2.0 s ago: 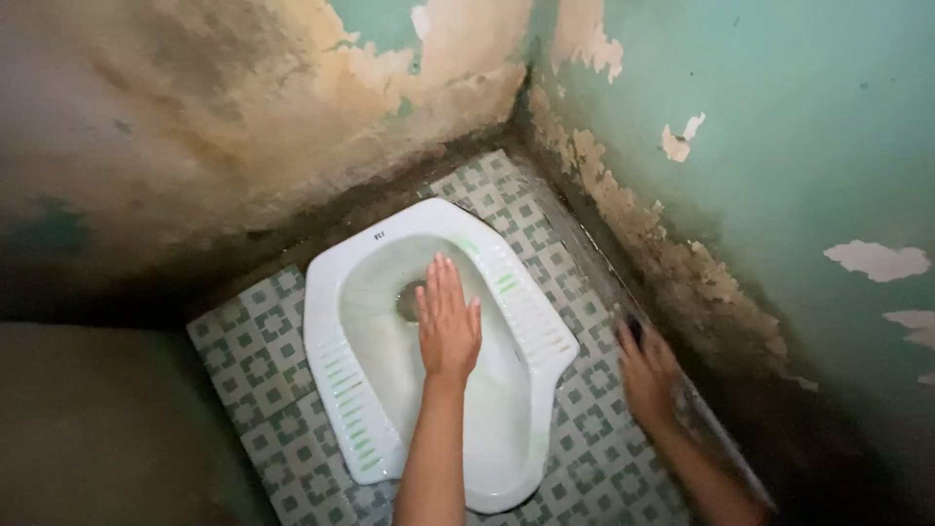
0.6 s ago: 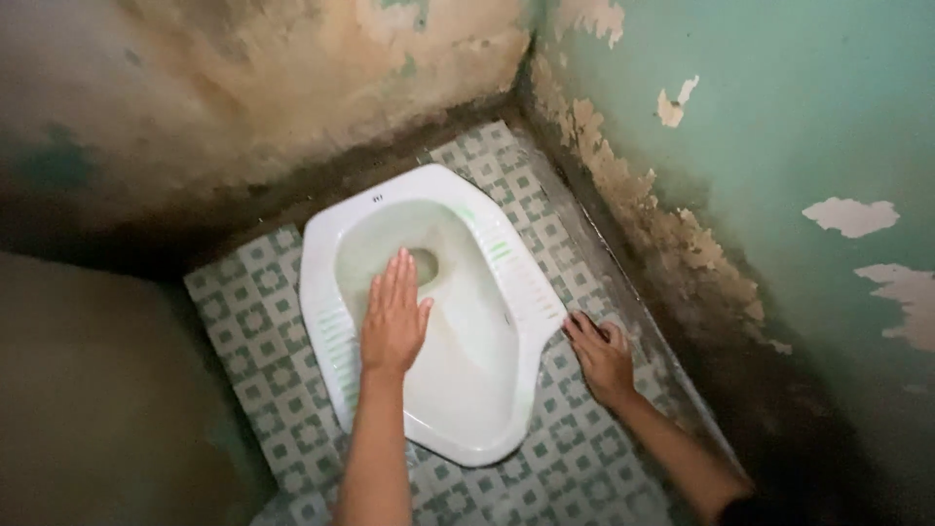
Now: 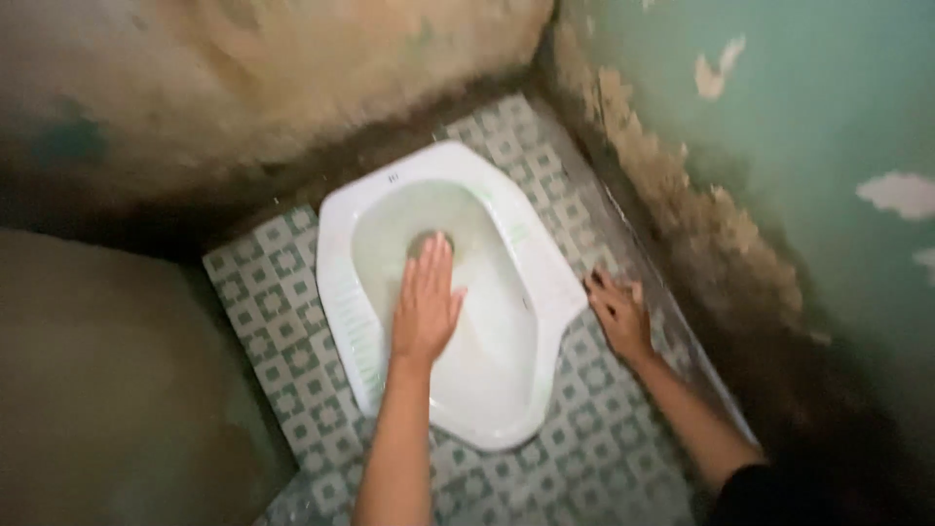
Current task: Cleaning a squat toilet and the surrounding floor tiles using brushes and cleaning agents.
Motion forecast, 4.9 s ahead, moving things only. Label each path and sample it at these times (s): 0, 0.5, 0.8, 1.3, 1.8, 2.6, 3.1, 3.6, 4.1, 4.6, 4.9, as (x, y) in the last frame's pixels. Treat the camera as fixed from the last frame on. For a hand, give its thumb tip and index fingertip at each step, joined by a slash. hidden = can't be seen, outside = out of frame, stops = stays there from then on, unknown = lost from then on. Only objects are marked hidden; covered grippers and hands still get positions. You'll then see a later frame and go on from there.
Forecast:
small black scrub brush with white bristles: (605, 292) (589, 255) (601, 294) (574, 231) (584, 251) (590, 353) (538, 242) (518, 225) (533, 281) (533, 254) (499, 227)
left hand: (468, 291)/(449, 248) (464, 283)/(446, 242) (467, 290)/(447, 251) (461, 269)/(439, 235) (469, 257)/(448, 222) (440, 321)/(416, 273) (403, 413)/(385, 376) (355, 322)/(320, 259) (349, 350)/(324, 279) (318, 299)/(285, 232) (330, 310)/(297, 240)
right hand: (591, 296)/(584, 278) (577, 255)/(567, 238) (588, 299)/(580, 281) (561, 232)/(552, 219) (572, 244)/(569, 232) (575, 347)/(585, 329) (531, 255)/(519, 228) (510, 243)/(498, 211) (510, 283)/(522, 266) (531, 270)/(516, 246) (494, 243)/(481, 223)

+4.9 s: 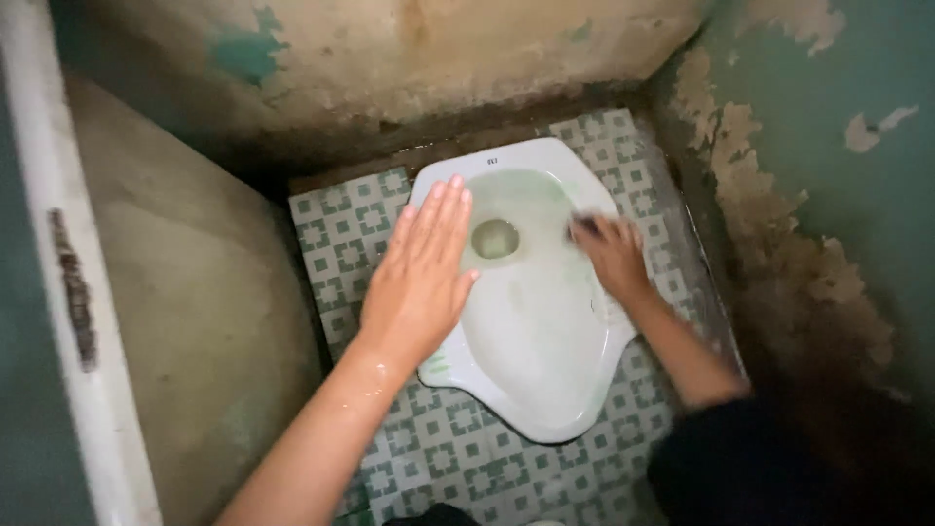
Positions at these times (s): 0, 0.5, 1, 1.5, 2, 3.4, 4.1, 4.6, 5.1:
small black scrub brush with white bristles: (587, 229) (607, 228) (591, 159) (427, 221) hidden hidden (419, 328) (437, 334) (434, 361)
left hand: (473, 273)/(465, 199) (426, 255)/(407, 174) (441, 271)/(430, 206) (368, 221)/(334, 149) (372, 215)/(364, 159) (389, 234)/(384, 186) (357, 363)/(343, 313) (379, 334)/(356, 293) (362, 334)/(332, 295)
right hand: (579, 244)/(570, 222) (584, 217)/(585, 190) (577, 166)/(589, 140) (412, 228)/(415, 215) (412, 220)/(416, 208) (397, 332)/(411, 331) (410, 353)/(413, 338) (424, 352)/(435, 332) (431, 383)/(415, 376)

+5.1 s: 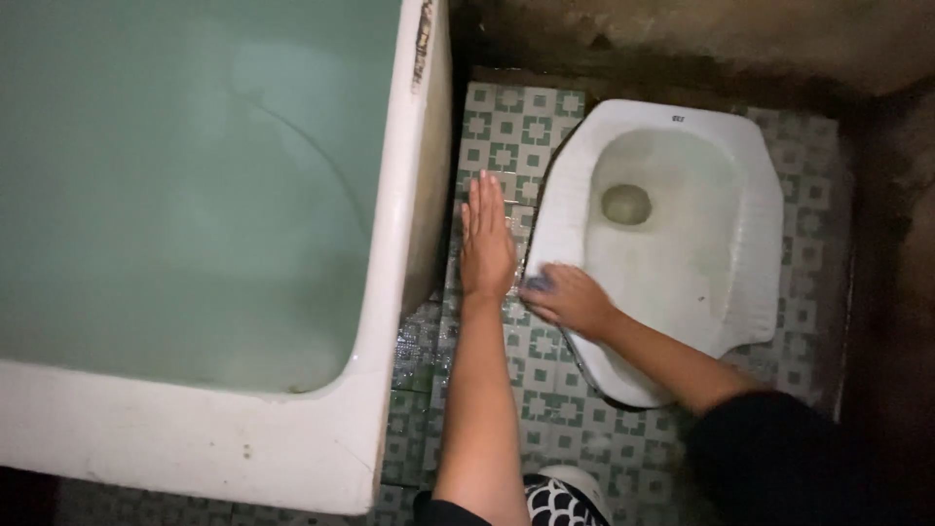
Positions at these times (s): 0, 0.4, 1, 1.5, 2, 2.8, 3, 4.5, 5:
small black scrub brush with white bristles: (541, 285) (551, 285) (544, 254) (562, 169) (554, 266) (571, 277) (573, 206) (605, 105) (562, 156)
left hand: (501, 228)/(495, 179) (526, 199)/(512, 160) (510, 221)/(500, 182) (507, 222)/(500, 181) (509, 215)/(501, 177) (522, 220)/(518, 185) (519, 208)/(514, 167) (524, 204)/(523, 169) (517, 200)/(509, 162)
right hand: (528, 304)/(518, 290) (543, 310)/(542, 296) (530, 263)/(539, 256) (549, 172)/(561, 164) (539, 280)/(542, 262) (551, 259)/(562, 255) (556, 204)/(571, 194) (584, 111)/(600, 102) (542, 172)/(551, 162)

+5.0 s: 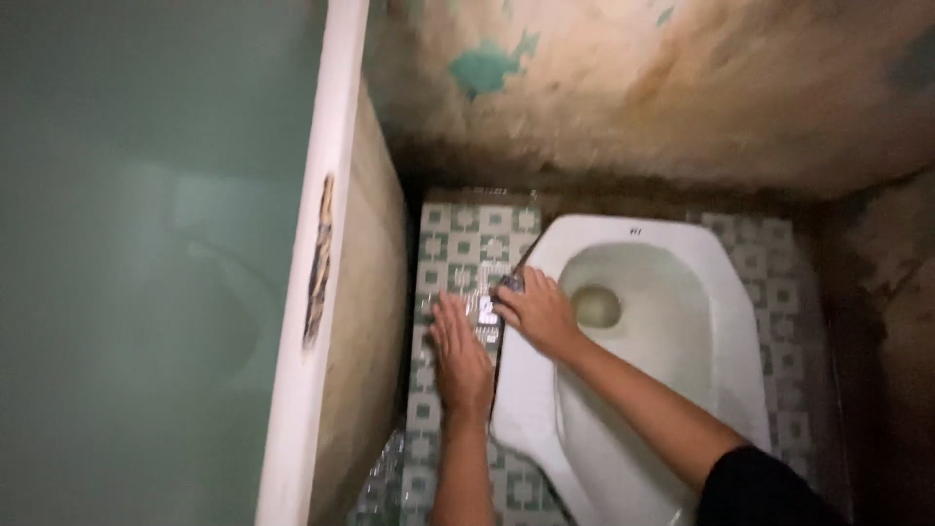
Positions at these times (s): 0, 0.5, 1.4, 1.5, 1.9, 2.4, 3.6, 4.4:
small black scrub brush with white bristles: (511, 288) (678, 229) (733, 395) (738, 348) (754, 354) (729, 439) (734, 400) (706, 386)
left hand: (469, 337)/(457, 299) (578, 335)/(587, 294) (655, 376)/(668, 341) (670, 370)/(682, 335) (660, 357)/(670, 321) (673, 363)/(685, 325) (663, 375)/(677, 338) (673, 356)/(685, 317)
right hand: (493, 307)/(501, 293) (660, 229)/(676, 218) (717, 387)/(727, 380) (719, 338)/(735, 334) (738, 341)/(755, 343) (711, 424)/(718, 422) (722, 386)/(728, 382) (686, 380)/(698, 370)

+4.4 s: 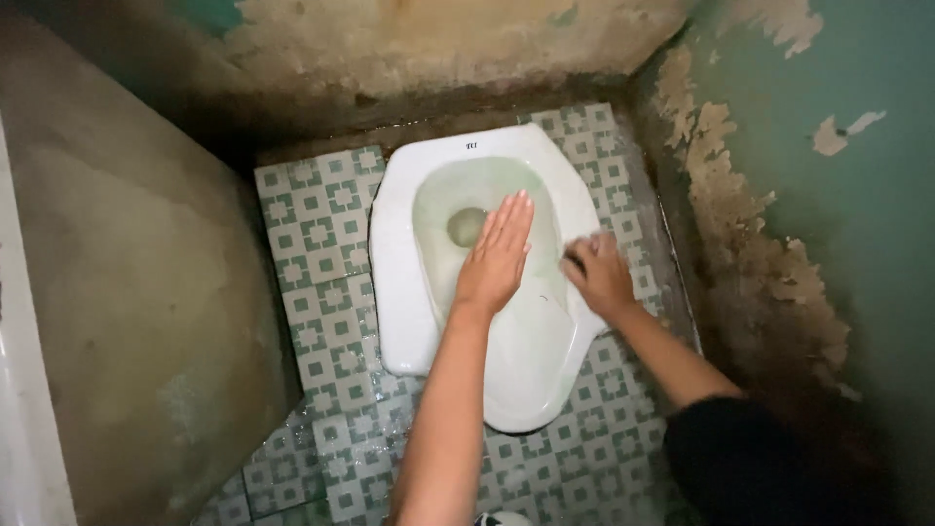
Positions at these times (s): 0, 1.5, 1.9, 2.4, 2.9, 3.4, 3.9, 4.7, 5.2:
small black scrub brush with white bristles: (579, 263) (591, 300) (592, 268) (588, 296) (596, 272) (628, 258) (601, 253) (597, 238) (584, 261)
left hand: (528, 243)/(531, 205) (542, 254)/(546, 216) (539, 252)/(545, 214) (549, 242)/(556, 204) (552, 255)/(562, 215) (562, 246)/(572, 202) (538, 254)/(539, 213) (529, 248)/(529, 208) (536, 241)/(536, 199)
right hand: (561, 263)/(571, 252) (571, 306)/(577, 291) (576, 266)/(589, 262) (571, 297)/(578, 287) (583, 265)/(590, 258) (614, 234)/(619, 227) (588, 242)/(602, 244) (583, 228)/(598, 228) (569, 259)/(585, 250)

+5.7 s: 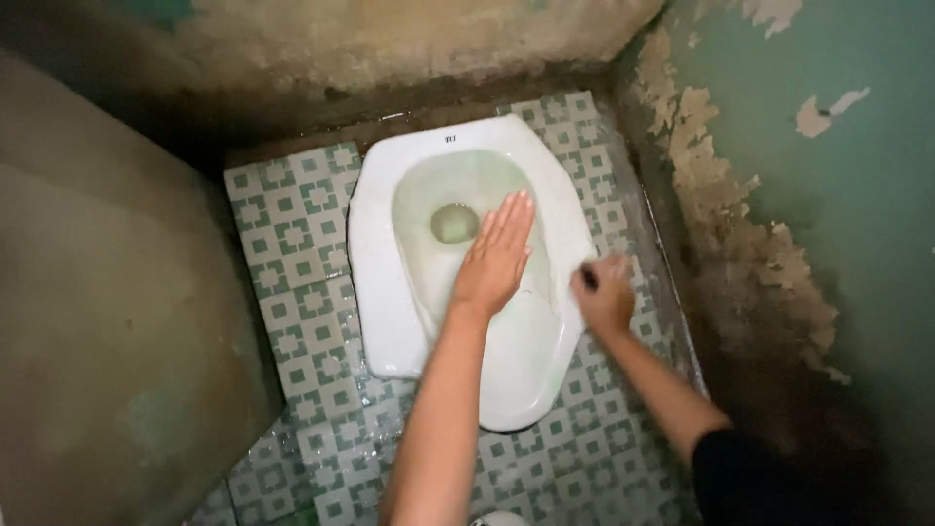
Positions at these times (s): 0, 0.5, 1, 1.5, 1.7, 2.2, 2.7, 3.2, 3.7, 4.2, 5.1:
small black scrub brush with white bristles: (590, 279) (597, 266) (591, 314) (597, 255) (533, 379) (561, 361) (580, 390) (594, 338) (584, 380) (578, 400) (545, 374)
left hand: (528, 245)/(531, 203) (530, 252)/(533, 209) (554, 259)/(561, 217) (529, 248)/(535, 203) (533, 243)/(539, 200) (523, 254)/(527, 211) (540, 266)/(554, 224) (547, 279)/(555, 236) (547, 278)/(557, 236) (510, 251)/(511, 206) (382, 323)/(359, 287)
right hand: (575, 275)/(585, 270) (583, 256)/(596, 254) (572, 311)/(585, 302) (579, 250)/(592, 243) (517, 378)/(524, 371) (543, 354)/(559, 349) (582, 373)/(579, 378) (610, 326)/(607, 335) (585, 361)/(585, 369) (562, 399)/(574, 372) (536, 387)/(531, 355)

